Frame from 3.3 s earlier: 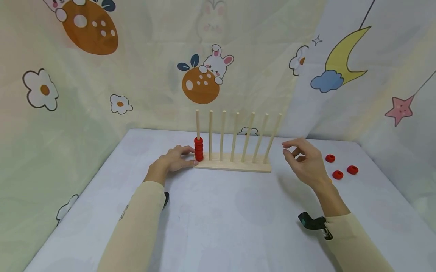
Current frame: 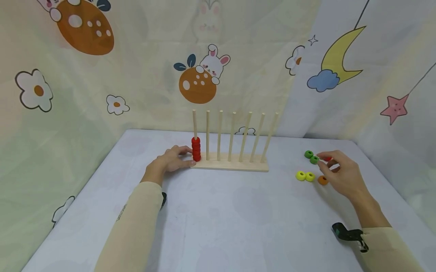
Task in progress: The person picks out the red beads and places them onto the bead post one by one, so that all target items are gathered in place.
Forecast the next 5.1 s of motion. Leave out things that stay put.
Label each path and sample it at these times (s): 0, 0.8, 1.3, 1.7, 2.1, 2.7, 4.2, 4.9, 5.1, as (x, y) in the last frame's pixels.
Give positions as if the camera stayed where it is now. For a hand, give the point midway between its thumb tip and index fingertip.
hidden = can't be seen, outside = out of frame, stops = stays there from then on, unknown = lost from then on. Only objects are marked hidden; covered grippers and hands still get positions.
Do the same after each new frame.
red wooden bead: (335, 173) (335, 173) (335, 173) (336, 175) (334, 180) (334, 170) (317, 167) stops
right hand: (322, 161) (329, 168) (331, 175) (333, 178) (336, 182) (332, 171) (315, 169) stops

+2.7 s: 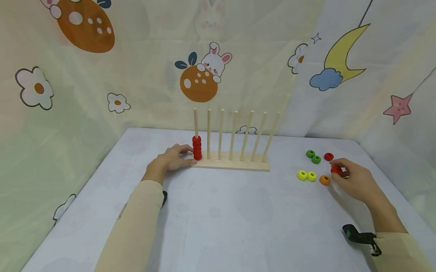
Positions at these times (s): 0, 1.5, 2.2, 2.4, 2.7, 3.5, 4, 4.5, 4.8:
red wooden bead: (336, 170) (319, 167) (319, 168) (319, 169) (321, 167) (317, 167) (314, 167) (309, 166) (306, 166)
right hand: (334, 171) (317, 169) (316, 169) (317, 171) (318, 169) (316, 169) (312, 169) (307, 169) (304, 168)

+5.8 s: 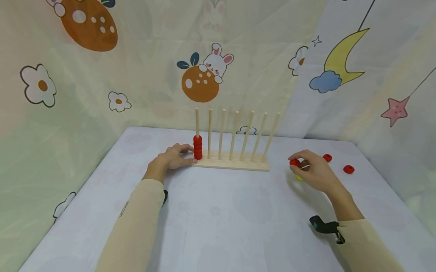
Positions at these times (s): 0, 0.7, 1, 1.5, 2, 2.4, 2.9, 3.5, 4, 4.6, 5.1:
red wooden bead: (295, 163) (282, 160) (278, 158) (272, 157) (264, 156) (259, 154) (247, 159) (235, 152) (219, 144) (206, 130) (202, 111)
right hand: (292, 165) (282, 163) (277, 161) (270, 160) (261, 160) (257, 158) (243, 161) (231, 155) (216, 146) (204, 131) (198, 112)

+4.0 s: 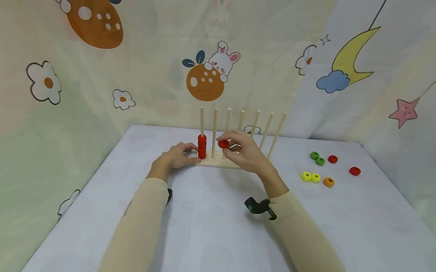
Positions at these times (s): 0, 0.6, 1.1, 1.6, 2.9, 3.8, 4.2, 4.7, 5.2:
red wooden bead: (223, 144) (211, 129) (206, 110) (202, 107) (202, 133) stops
right hand: (222, 146) (210, 131) (204, 111) (199, 108) (231, 131) (261, 141) (276, 144) (299, 146) (314, 152)

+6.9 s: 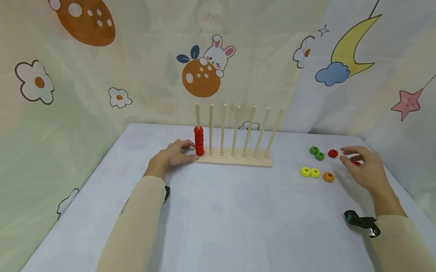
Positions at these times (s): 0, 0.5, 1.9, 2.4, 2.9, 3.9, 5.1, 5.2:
red wooden bead: (356, 163) hidden (354, 167) (359, 157) (346, 150) (315, 138) (280, 137) (278, 137)
right hand: (345, 153) (357, 157) (357, 168) (353, 155) (344, 149) (313, 137) (279, 138) (276, 138)

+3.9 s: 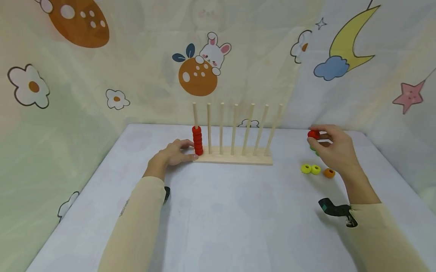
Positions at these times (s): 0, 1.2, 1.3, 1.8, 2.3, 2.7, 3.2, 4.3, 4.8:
red wooden bead: (314, 134) (279, 135) (277, 135) (266, 135) (256, 134) (240, 129) (216, 121) (195, 101) (194, 124)
right hand: (312, 134) (277, 136) (275, 136) (264, 136) (252, 135) (237, 132) (214, 123) (192, 101) (190, 104)

